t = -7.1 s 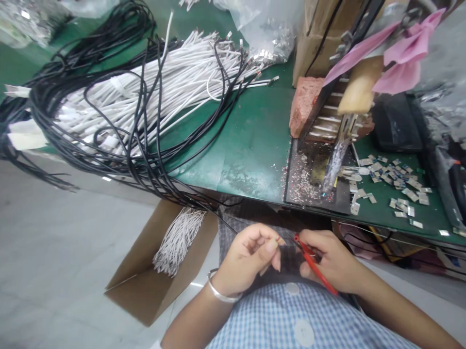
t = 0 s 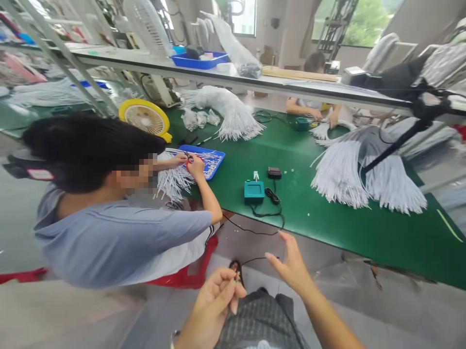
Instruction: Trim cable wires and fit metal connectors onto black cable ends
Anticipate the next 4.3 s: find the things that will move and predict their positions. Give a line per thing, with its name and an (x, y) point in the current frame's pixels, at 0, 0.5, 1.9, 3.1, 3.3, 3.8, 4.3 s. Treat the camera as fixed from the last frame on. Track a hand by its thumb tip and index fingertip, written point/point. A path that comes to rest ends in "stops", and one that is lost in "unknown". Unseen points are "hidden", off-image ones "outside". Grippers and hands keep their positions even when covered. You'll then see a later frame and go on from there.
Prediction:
black cable with stripped end: (239, 273) (231, 206) (269, 200) (275, 194) (276, 195) (275, 197) (276, 198)
teal wire-twisting machine with clip: (254, 191) (249, 190) (290, 179) stops
left hand: (238, 281)/(235, 280) (230, 203)/(230, 213) (270, 197)/(268, 205) (278, 192)/(276, 197) (278, 192)/(276, 198) (275, 196)/(276, 200) (277, 199)/(278, 199)
right hand: (268, 249)/(274, 232) (247, 195)/(250, 184) (274, 202)/(269, 197) (288, 197)/(289, 198) stops

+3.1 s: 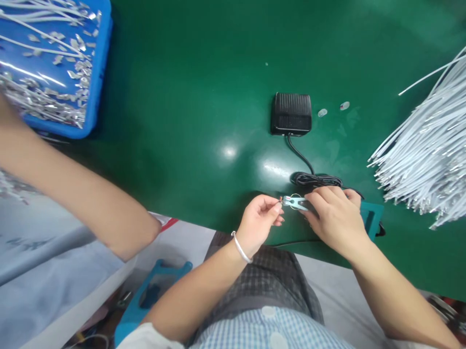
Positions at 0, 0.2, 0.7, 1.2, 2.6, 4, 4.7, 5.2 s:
black cable with stripped end: (279, 203) (280, 204) (277, 210) (278, 210) (280, 205) (273, 231) (277, 241) (277, 236)
left hand: (288, 203)/(279, 207) (288, 204)/(280, 209) (279, 212)/(277, 213) (281, 213)/(283, 212) (279, 210)/(289, 209) (270, 236)/(272, 241) (282, 242)/(277, 248) (278, 244)/(276, 236)
right hand: (306, 202)/(306, 203) (307, 203)/(309, 210) (308, 204)/(309, 209) (308, 203)/(308, 209) (308, 205)/(309, 208) (301, 249)/(298, 242) (286, 239)/(284, 247) (279, 241)/(282, 243)

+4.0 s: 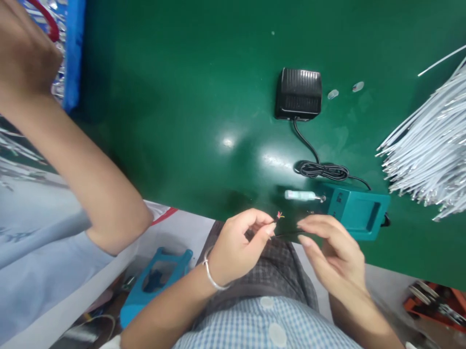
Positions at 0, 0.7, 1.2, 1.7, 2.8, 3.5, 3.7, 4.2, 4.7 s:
black cable with stripped end: (275, 221) (280, 231) (280, 226) (288, 235) (281, 230) (275, 231) (274, 231) (264, 216) (277, 200)
left hand: (272, 226)/(273, 231) (286, 232)/(280, 239) (281, 235)/(279, 226) (273, 249)/(300, 221) (272, 236)/(284, 226) (271, 227)/(272, 235) (269, 225)/(270, 233) (268, 204)/(263, 214) (277, 196)/(274, 206)
right hand: (304, 239)/(302, 232) (289, 230)/(287, 237) (281, 231)/(285, 234) (294, 232)/(291, 247) (289, 229)/(289, 238) (282, 232)/(281, 242) (282, 232)/(279, 242) (309, 217)/(308, 220) (308, 200)/(307, 196)

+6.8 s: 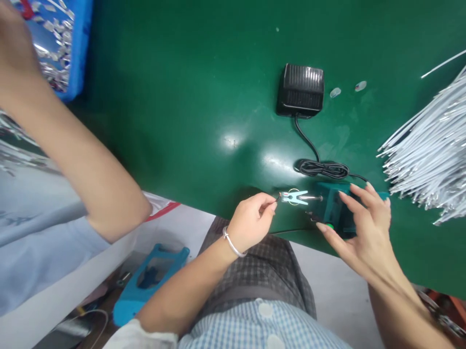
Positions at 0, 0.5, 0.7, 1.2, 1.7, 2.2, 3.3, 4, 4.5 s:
black cable with stripped end: (275, 201) (275, 200) (273, 200) (275, 220) (280, 232) (279, 228) (279, 229) (280, 236) (281, 237)
left hand: (273, 206)/(276, 211) (269, 204)/(276, 206) (267, 204)/(274, 206) (269, 227)/(272, 230) (272, 235)/(276, 248) (269, 232)/(277, 234) (282, 231)/(275, 244) (280, 239)/(276, 250) (284, 241)/(276, 247)
right hand: (323, 220)/(336, 192) (326, 221)/(342, 194) (324, 221)/(341, 193) (307, 232)/(302, 231) (292, 229)/(288, 234) (285, 237)/(287, 232) (290, 228)/(285, 232) (298, 227)/(297, 236) (287, 233)/(291, 241)

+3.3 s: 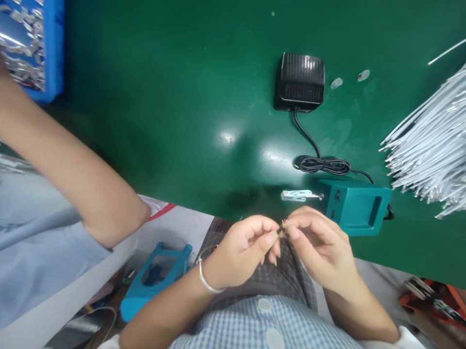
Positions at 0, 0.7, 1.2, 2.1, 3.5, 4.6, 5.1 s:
black cable with stripped end: (280, 231) (281, 238) (282, 240) (290, 244) (289, 260) (283, 253) (283, 250)
left hand: (282, 233)/(276, 246) (281, 243)/(277, 253) (285, 244)/(277, 249) (294, 248)/(287, 255) (287, 261)/(291, 274) (280, 251)/(274, 265) (281, 249)/(278, 250)
right hand: (291, 230)/(286, 234) (300, 229)/(298, 239) (288, 235)/(292, 244) (295, 246)/(294, 248) (300, 267)/(296, 272) (289, 263)/(289, 249) (290, 255)/(291, 267)

